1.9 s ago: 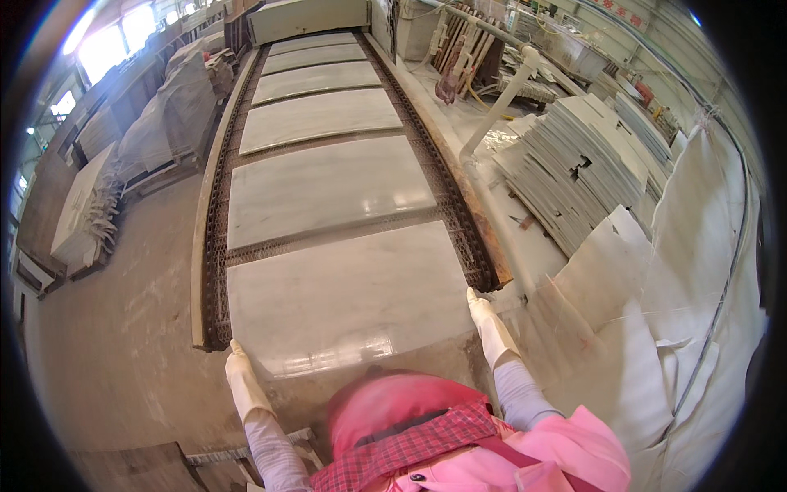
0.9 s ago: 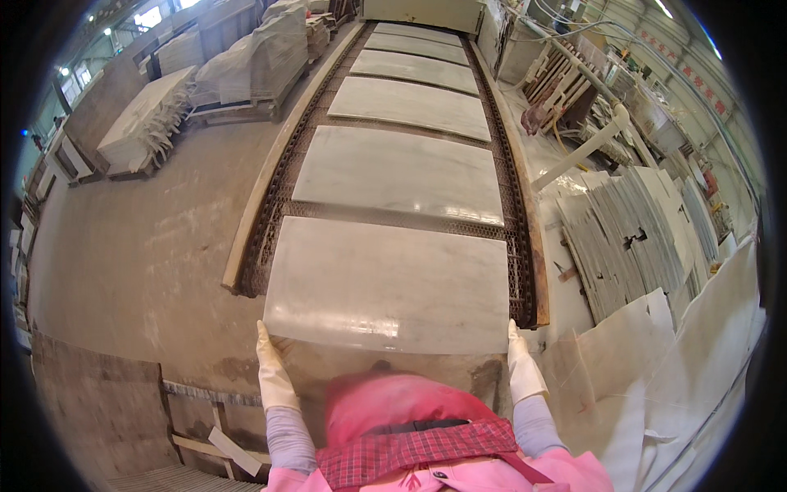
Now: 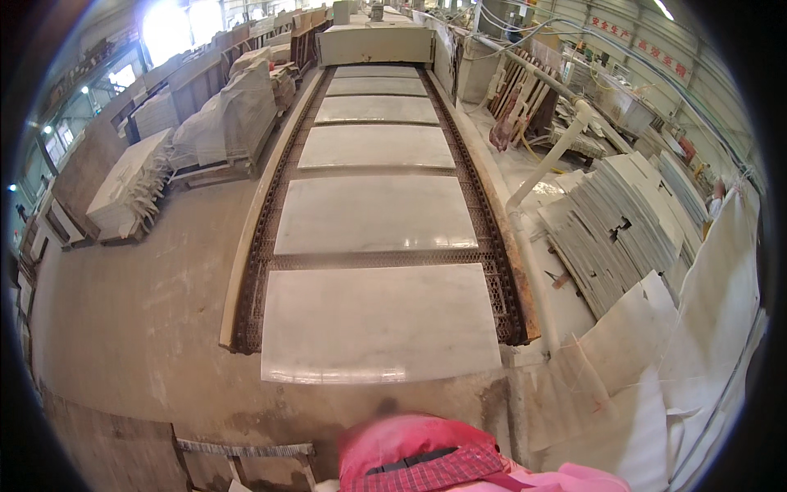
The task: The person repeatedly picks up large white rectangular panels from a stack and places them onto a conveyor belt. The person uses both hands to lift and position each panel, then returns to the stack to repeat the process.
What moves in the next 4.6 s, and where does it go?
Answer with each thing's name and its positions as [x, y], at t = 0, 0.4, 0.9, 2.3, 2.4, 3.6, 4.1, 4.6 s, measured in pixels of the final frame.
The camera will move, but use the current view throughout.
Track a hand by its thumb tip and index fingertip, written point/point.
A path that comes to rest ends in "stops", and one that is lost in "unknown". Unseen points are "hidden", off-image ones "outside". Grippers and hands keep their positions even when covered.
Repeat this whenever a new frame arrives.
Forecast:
left hand: [340, 475]/[336, 478] [330, 453]/[330, 457] [326, 450]/[327, 453] outside outside outside outside outside
right hand: [513, 453]/[515, 456] [514, 455]/[517, 458] [524, 448]/[527, 451] [515, 475]/[519, 475] [515, 476]/[519, 476] [494, 488]/[492, 491] unknown

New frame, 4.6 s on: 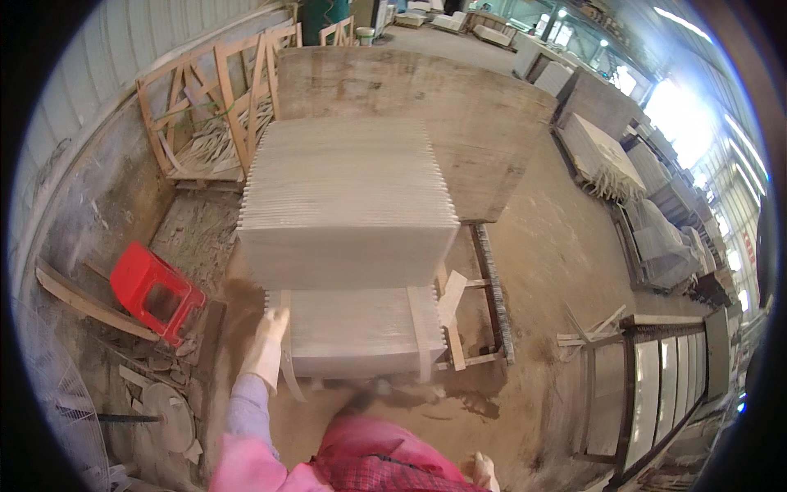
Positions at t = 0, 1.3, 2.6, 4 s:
white rectangular stone panel: [344, 257] [346, 259] [341, 263] [351, 311]
left hand: [284, 312]/[279, 314] [248, 229]/[237, 242] [244, 242]/[234, 258] [237, 320]/[248, 328]

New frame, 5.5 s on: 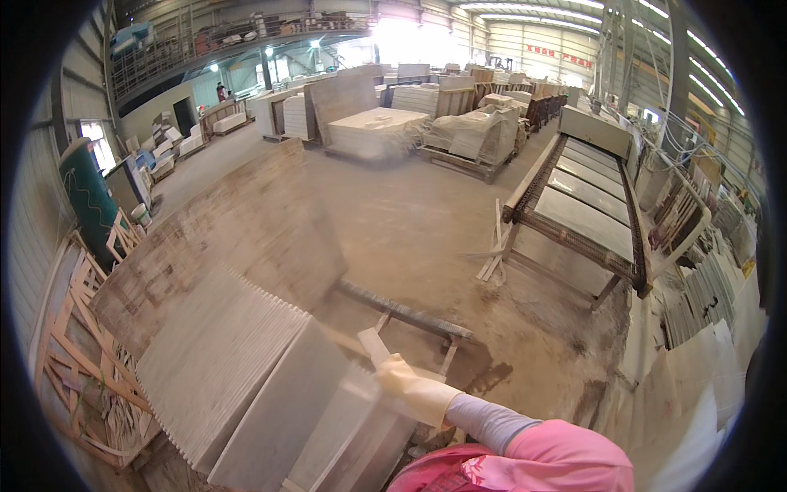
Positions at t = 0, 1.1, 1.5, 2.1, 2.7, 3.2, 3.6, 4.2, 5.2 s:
white rectangular stone panel: [359, 440] [364, 444] [363, 443] [363, 443] [364, 443] [362, 443] [362, 442] [364, 443] [384, 438]
left hand: outside outside outside outside outside outside outside outside [269, 472]/[275, 470]
right hand: [389, 380]/[387, 380] [393, 379]/[391, 379] [394, 380]/[392, 376] [391, 379]/[389, 379] [390, 380]/[390, 378] [391, 379]/[390, 378] [390, 379]/[387, 377] [389, 375]/[379, 364] [417, 375]/[413, 376]

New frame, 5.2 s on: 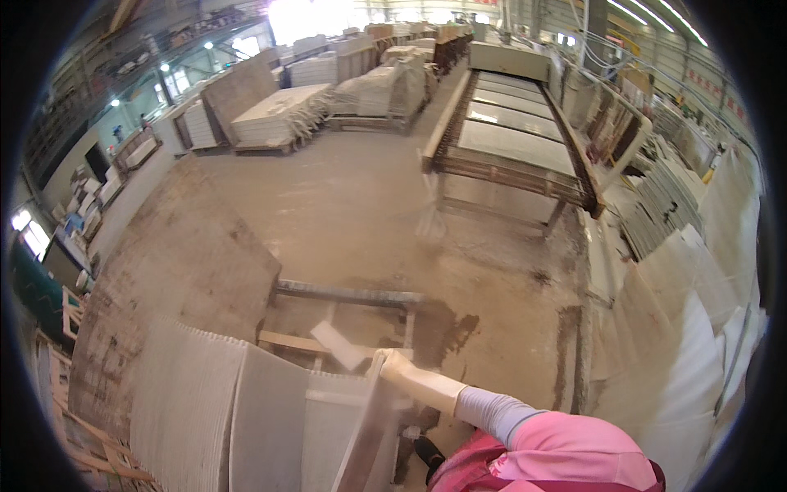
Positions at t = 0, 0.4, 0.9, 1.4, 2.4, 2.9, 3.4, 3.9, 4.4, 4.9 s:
white rectangular stone panel: [366, 440] [434, 394] [521, 286] [540, 225] [516, 182] [514, 192] [510, 202] [508, 214] [508, 205] [509, 203]
left hand: outside [290, 441]/[295, 442] [381, 296]/[383, 304] [441, 194]/[441, 200] [443, 158]/[444, 159] [440, 158]/[443, 167] [435, 188]/[430, 199] [434, 199]/[429, 215] [433, 192]/[426, 211] [436, 185]/[427, 205]
right hand: [376, 367]/[373, 368] [494, 318]/[491, 322] [593, 258]/[595, 260] [618, 235]/[616, 245] [590, 204]/[586, 200] [582, 202]/[577, 199] [578, 206]/[577, 209] [594, 204]/[590, 206] [578, 229]/[576, 243] [581, 226]/[577, 240]

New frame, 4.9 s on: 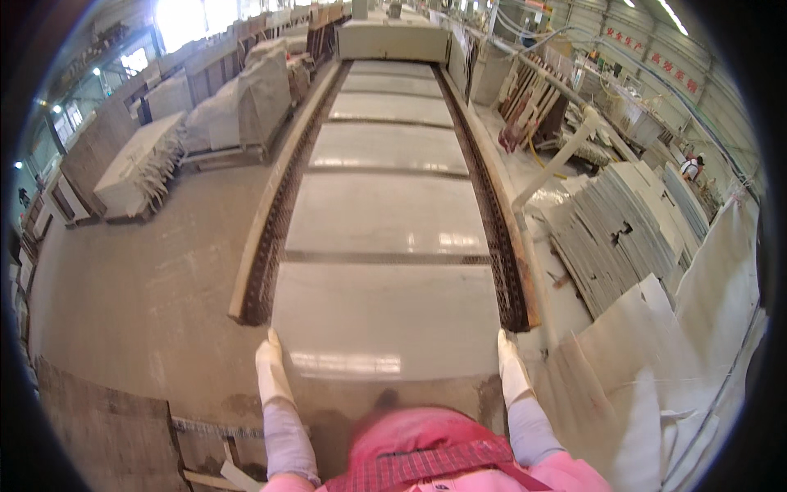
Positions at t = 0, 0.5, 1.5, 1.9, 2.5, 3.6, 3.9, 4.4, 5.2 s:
white rectangular stone panel: [385, 322] [386, 324] [391, 322] [387, 318] [387, 306] stops
left hand: [270, 327]/[271, 348] [271, 329]/[273, 349] [269, 328]/[271, 347] [272, 325]/[274, 345] [255, 351]/[270, 353] [293, 418]/[303, 421] [303, 426]/[315, 431] [314, 441]/[328, 445] [310, 445]/[323, 447]
right hand: [500, 331]/[494, 342] [503, 332]/[500, 344] [500, 333]/[498, 343] [509, 334]/[498, 340] [517, 348]/[503, 354] [502, 386]/[488, 391] [503, 399]/[490, 403] [505, 419]/[492, 423] [484, 386]/[472, 394]

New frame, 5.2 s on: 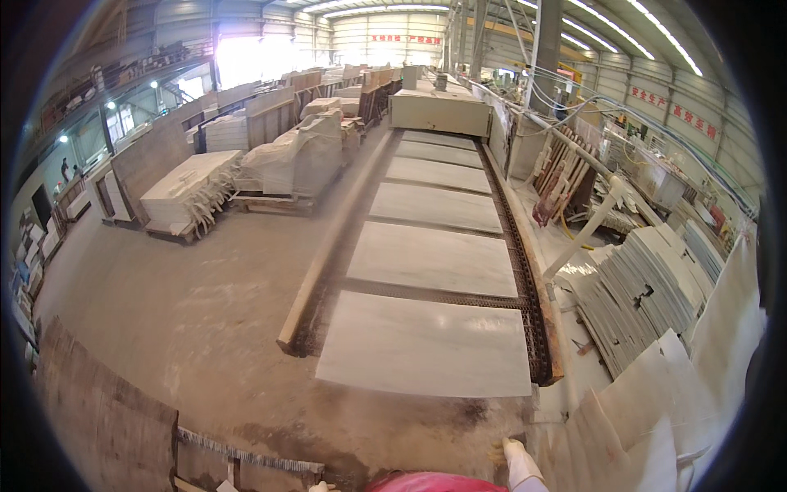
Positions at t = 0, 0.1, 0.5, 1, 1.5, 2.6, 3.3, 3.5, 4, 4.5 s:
left hand: [322, 479]/[335, 483] [322, 478]/[335, 483] [316, 472]/[329, 475] [319, 482]/[331, 485] outside outside outside outside outside outside
right hand: [505, 437]/[493, 445] [503, 436]/[491, 445] [493, 433]/[487, 441] [481, 433]/[483, 437] [494, 453]/[485, 461] [512, 479]/[503, 485] outside outside outside outside

